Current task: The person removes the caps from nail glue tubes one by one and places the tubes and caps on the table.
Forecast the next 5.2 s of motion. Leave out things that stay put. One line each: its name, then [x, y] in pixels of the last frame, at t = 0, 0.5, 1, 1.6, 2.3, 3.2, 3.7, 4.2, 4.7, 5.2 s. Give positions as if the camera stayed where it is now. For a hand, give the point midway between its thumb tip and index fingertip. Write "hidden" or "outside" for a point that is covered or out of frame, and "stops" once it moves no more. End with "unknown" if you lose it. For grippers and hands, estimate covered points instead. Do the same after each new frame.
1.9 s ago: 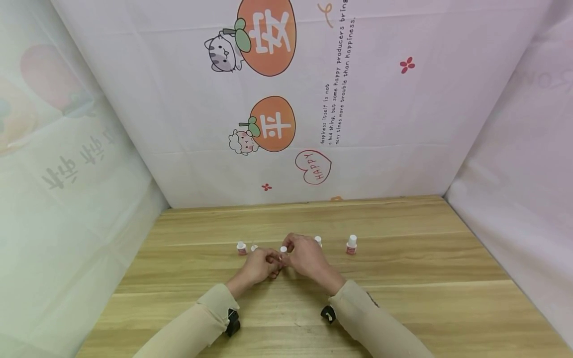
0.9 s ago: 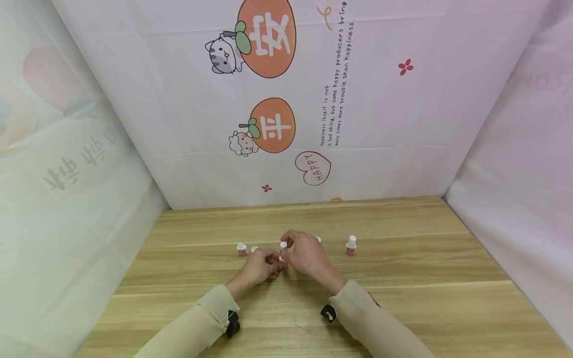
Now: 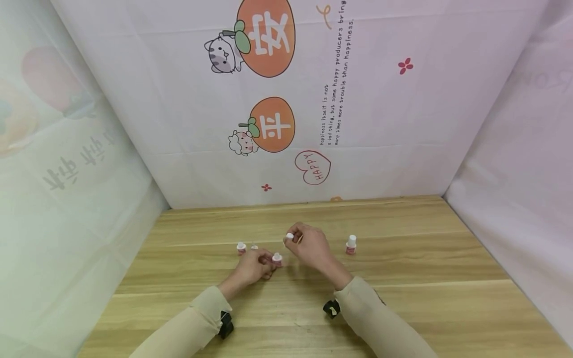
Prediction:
small pink nail glue bottle: [278, 262] [269, 262] [263, 262] [254, 261] [252, 259] stops
white nail glue cap: [289, 238] [286, 243] [282, 248] [276, 252] [266, 253] [262, 257] stops
left hand: [281, 264] [273, 266] [267, 267] [258, 266] [255, 264] [252, 263] [251, 264] [248, 268] [249, 272] [253, 274]
right hand: [292, 239] [288, 243] [285, 247] [279, 252] [272, 255] [269, 259] [274, 257] [279, 259] [284, 262] [289, 263]

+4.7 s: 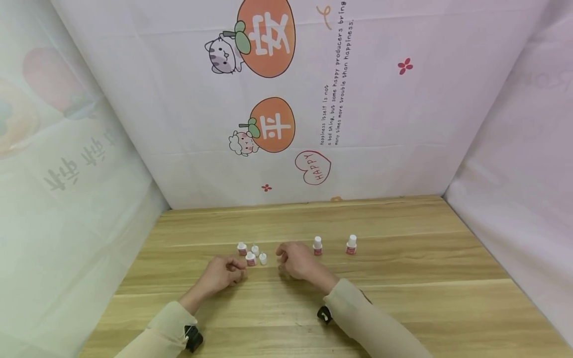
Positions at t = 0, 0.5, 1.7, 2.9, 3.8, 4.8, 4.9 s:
left hand: [249, 272] [254, 274] [275, 277] [293, 272] [301, 267] [309, 261] [310, 261]
right hand: [284, 261] [289, 263] [300, 265] [307, 261] [316, 261] [324, 258] [324, 258]

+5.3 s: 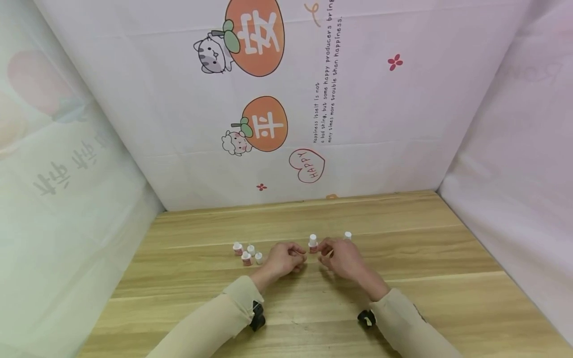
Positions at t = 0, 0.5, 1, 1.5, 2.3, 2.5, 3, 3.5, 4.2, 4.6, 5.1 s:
right hand: [323, 255] [325, 250] [325, 244] [323, 239] [317, 238] stops

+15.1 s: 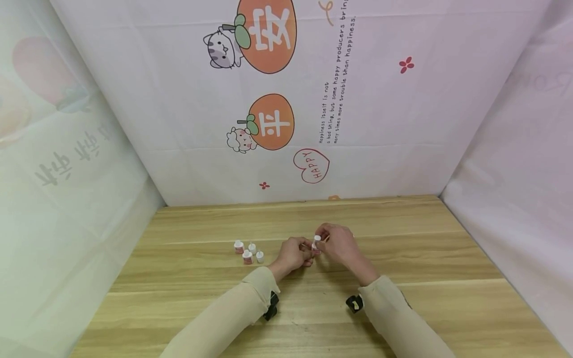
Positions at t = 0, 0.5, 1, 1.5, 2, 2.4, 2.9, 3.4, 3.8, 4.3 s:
white nail glue cap: [317, 238] [317, 237] [318, 238] [317, 238] [317, 238] [317, 238] [318, 233] [322, 231] [325, 230] [327, 231]

